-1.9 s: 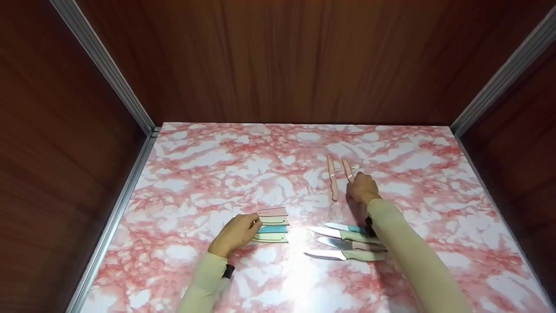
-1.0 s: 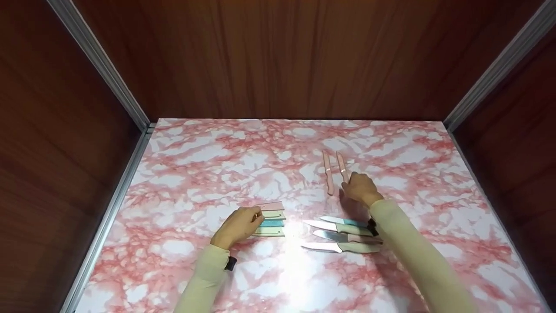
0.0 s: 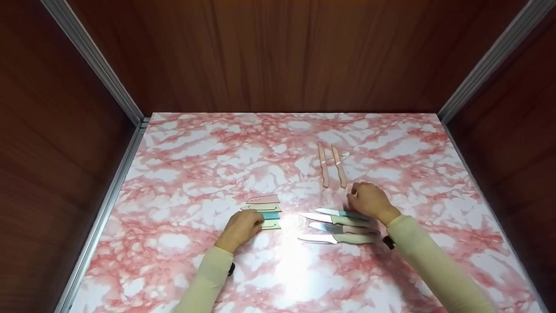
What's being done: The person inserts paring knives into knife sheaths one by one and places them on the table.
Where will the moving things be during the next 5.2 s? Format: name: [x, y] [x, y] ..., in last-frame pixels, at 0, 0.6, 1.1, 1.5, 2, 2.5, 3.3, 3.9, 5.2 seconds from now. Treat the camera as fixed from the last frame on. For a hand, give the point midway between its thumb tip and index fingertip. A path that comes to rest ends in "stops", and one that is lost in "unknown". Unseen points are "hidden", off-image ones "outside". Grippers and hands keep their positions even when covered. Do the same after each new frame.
pale green knife sheath: [264, 225] [265, 228] [264, 230] [261, 223] [262, 211] [262, 212] [263, 213] [269, 200] [276, 201]
pale green paring knife: [334, 219] [334, 219] [333, 219] [333, 219] [333, 219] [333, 219] [333, 217] [330, 195] [328, 198]
left hand: [266, 223] [267, 224] [267, 226] [264, 221] [267, 209] [267, 211] [268, 211] [272, 198] [279, 202]
right hand: [354, 192] [349, 213] [348, 217] [347, 218] [347, 219] [346, 220] [344, 217] [340, 194] [333, 197]

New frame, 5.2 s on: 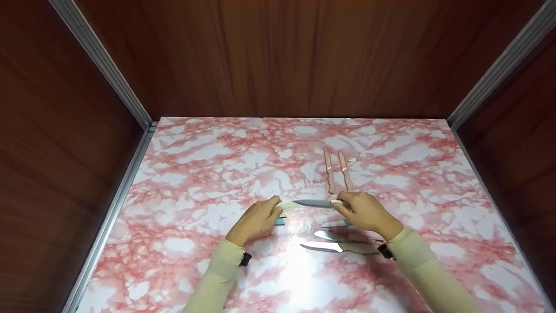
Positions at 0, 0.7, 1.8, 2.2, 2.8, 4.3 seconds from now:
pale green knife sheath: [281, 207] [284, 210] [287, 216] [288, 216] [291, 216] [295, 216]
pale green paring knife: [334, 204] [334, 209] [332, 214] stops
left hand: [284, 208] [287, 211] [291, 215] [291, 215] [294, 215] [299, 215]

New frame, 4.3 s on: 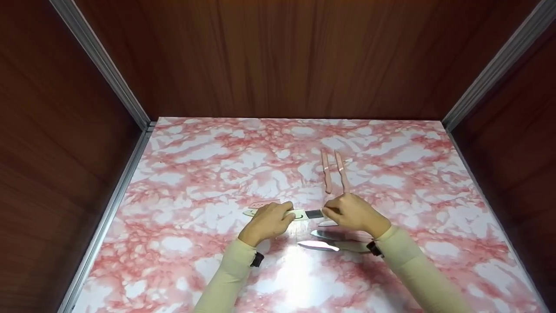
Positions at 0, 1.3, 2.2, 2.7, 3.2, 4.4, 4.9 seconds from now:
pale green knife sheath: [292, 215] [294, 214] [298, 214] [300, 214] [302, 213] [306, 204] [319, 191]
pale green paring knife: [324, 213] [321, 212] [320, 213] [320, 212] [321, 211] [326, 204] [343, 194]
left hand: [296, 214] [298, 213] [302, 213] [303, 212] [305, 211] [301, 204] [281, 203]
right hand: [331, 210] [328, 210] [327, 210] [326, 210] [327, 209] [334, 201] [349, 194]

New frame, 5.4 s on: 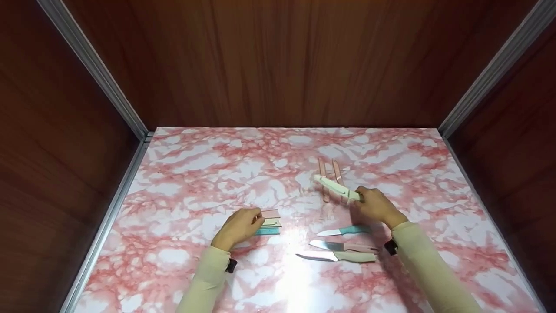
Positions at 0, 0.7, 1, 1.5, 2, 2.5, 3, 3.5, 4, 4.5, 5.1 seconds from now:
pale green knife sheath: [332, 186] [353, 170] stops
pale green paring knife: [351, 195] [363, 181] [364, 180] [359, 179] stops
left hand: [267, 218] [262, 222] [265, 221] [262, 223] [264, 224] [267, 228] [269, 230] [269, 231] [268, 233] [268, 239] [271, 223]
right hand: [358, 196] [369, 184] [370, 183] [366, 183] [363, 183] [363, 184] [366, 186] [369, 190] [367, 193] [357, 202] [351, 215]

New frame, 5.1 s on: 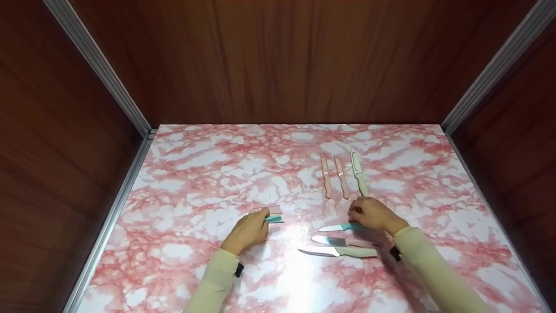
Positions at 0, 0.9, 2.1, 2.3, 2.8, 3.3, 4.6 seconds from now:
teal knife sheath: [270, 220] [273, 217] [284, 217] [286, 216] [287, 215] [289, 215] [292, 218]
teal paring knife: [344, 226] [344, 223] [336, 208] [334, 209] [329, 210] [327, 212] [323, 216]
left hand: [274, 219] [276, 216] [287, 216] [288, 215] [289, 214] [291, 214] [294, 216]
right hand: [353, 211] [354, 220] [340, 205] [338, 207] [333, 208] [331, 209] [330, 213]

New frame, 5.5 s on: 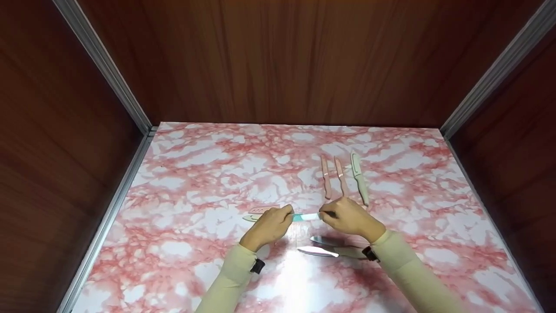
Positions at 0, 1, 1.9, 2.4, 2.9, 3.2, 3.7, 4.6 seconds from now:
teal knife sheath: [294, 217] [296, 218] [299, 217] [300, 217] [302, 216] [302, 215] [305, 209] [335, 178]
teal paring knife: [321, 216] [318, 217] [316, 217] [315, 216] [314, 216] [315, 214] [324, 209] [350, 186]
left hand: [296, 215] [298, 216] [301, 214] [302, 214] [303, 213] [303, 213] [294, 211] [275, 217]
right hand: [327, 214] [326, 214] [325, 214] [324, 214] [322, 214] [323, 213] [330, 207] [358, 188]

